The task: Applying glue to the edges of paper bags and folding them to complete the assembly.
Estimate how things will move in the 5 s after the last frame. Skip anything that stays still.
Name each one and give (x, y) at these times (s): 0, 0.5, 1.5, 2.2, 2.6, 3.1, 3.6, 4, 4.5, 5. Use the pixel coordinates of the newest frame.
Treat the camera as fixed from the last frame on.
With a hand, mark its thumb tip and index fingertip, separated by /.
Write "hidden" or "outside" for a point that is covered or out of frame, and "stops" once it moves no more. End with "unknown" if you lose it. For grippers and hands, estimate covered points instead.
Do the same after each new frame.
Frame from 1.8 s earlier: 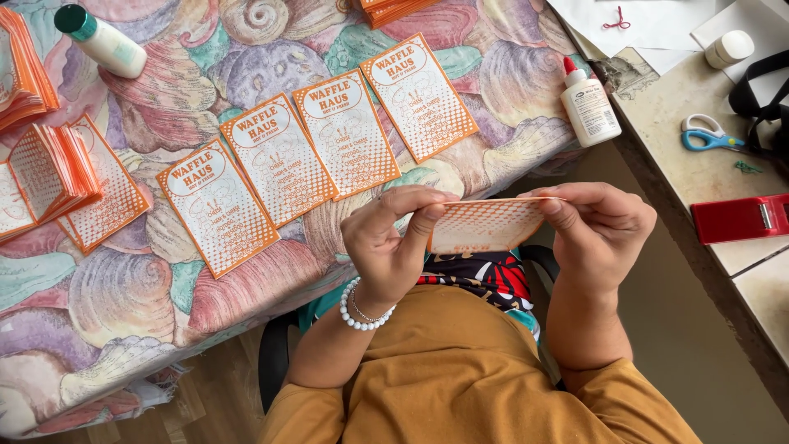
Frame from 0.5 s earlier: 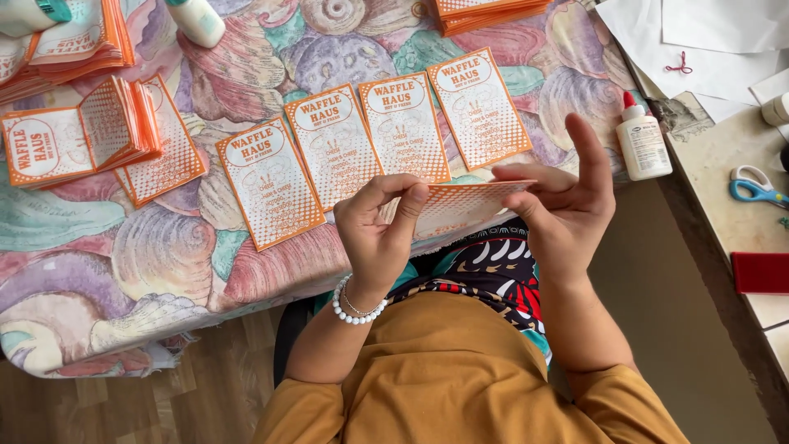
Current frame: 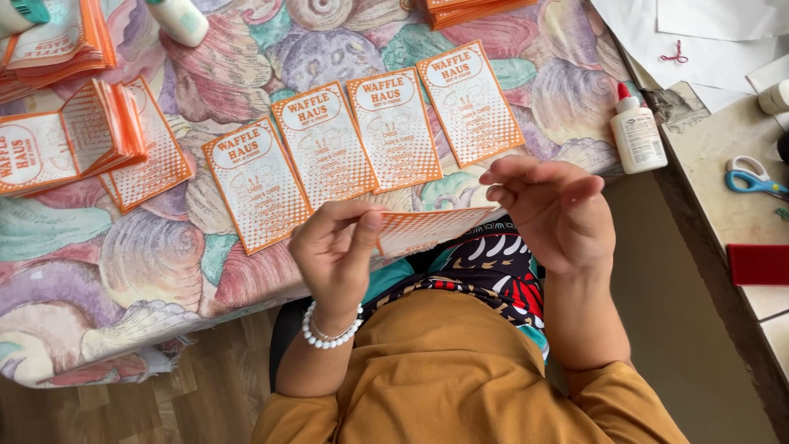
orange and white Waffle Haus paper bag: (429, 229) (421, 238) (445, 224) (417, 237) (429, 201) (469, 198) (476, 200) (481, 203) (488, 195) (478, 192)
left hand: (378, 212)/(378, 210) (369, 213)/(369, 212) (397, 222)/(397, 223) (368, 213)/(372, 215) (339, 199)/(336, 175) (408, 180)/(405, 174) (405, 183)/(403, 179) (411, 185)/(408, 181) (412, 181)/(412, 163) (467, 234)/(458, 181)
right hand: (597, 183)/(534, 174) (509, 169)/(511, 171) (462, 233)/(523, 145) (562, 168)/(641, 106) (481, 210)/(516, 136) (539, 183)/(602, 116) (557, 173)/(623, 114) (561, 176)/(628, 119) (545, 149)/(562, 128) (488, 182)/(483, 156)

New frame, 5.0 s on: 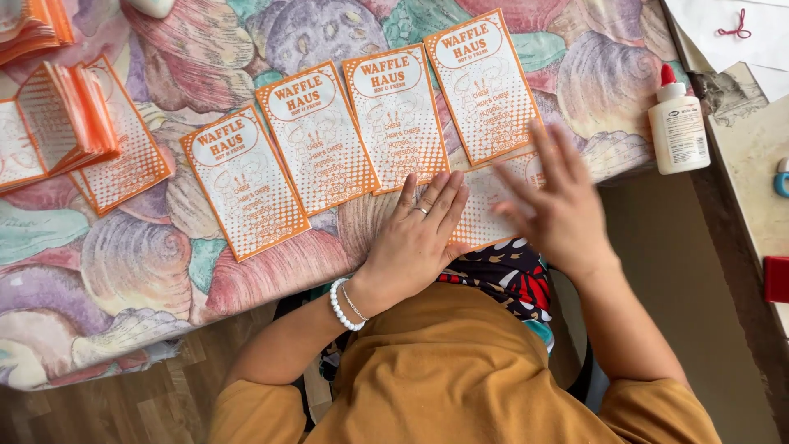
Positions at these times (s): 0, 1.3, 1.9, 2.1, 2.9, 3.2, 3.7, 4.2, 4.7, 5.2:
orange and white Waffle Haus paper bag: (491, 205) (592, 165) (574, 66) stops
orange and white Waffle Haus paper bag: (485, 88) (485, 88) (485, 88) (485, 88) (489, 132) (478, 146) (480, 154) (499, 147) (506, 128) (506, 128)
white glue bottle with red tip: (678, 128) (678, 128) (678, 128) (678, 128) (678, 128) (678, 128) (678, 128) (678, 128) (687, 124) (609, 162)
left hand: (476, 250)/(468, 189) (516, 204)/(518, 166) (513, 149)/(528, 135) (524, 142)/(541, 118) (457, 180)/(461, 136) (433, 192)/(423, 153) (426, 225)/(373, 174) (458, 232)/(473, 187) (477, 205)/(510, 183) (475, 203)/(502, 171)
right hand: (502, 193)/(498, 163) (614, 180)/(689, 129) (627, 83)/(684, 0) (580, 140)/(586, 114) (544, 175)/(574, 130) (519, 212)/(562, 171) (550, 219)/(532, 206) (607, 176)/(610, 160) (685, 164)/(709, 128) unknown

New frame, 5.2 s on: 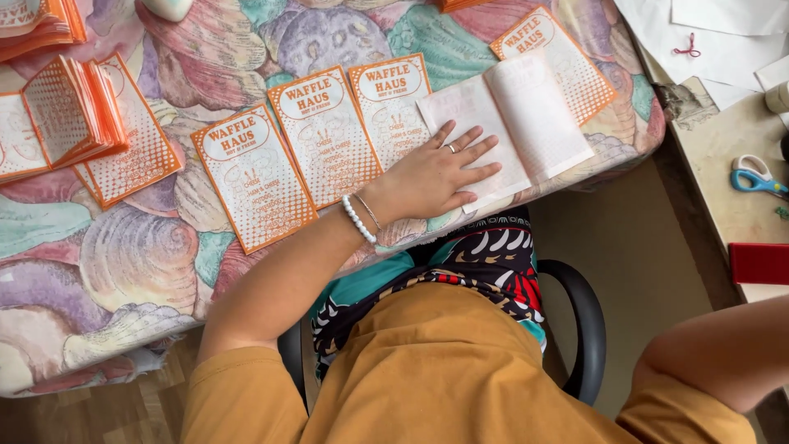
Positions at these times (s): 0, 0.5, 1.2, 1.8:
white glue bottle with red tip: (593, 161) (525, 194) (529, 198) (533, 192)

